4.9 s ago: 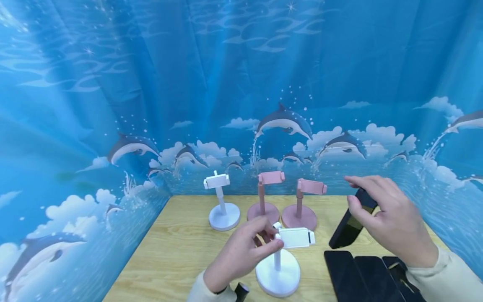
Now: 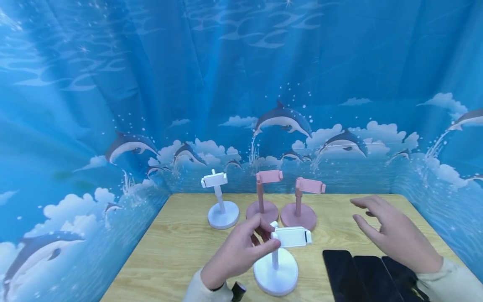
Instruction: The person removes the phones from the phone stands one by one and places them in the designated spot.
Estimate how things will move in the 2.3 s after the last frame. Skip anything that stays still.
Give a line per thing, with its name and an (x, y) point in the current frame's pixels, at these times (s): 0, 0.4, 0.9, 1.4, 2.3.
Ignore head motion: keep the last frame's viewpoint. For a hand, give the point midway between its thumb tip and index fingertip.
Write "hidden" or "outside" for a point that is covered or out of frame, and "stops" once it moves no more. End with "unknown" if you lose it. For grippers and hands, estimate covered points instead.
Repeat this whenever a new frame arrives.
white phone stand: (275, 258) (276, 258) (276, 258) (292, 255) (349, 209)
left hand: (277, 238) (277, 237) (277, 235) (277, 219) (305, 216)
right hand: (350, 210) (308, 222) (301, 233) (309, 221) (368, 179)

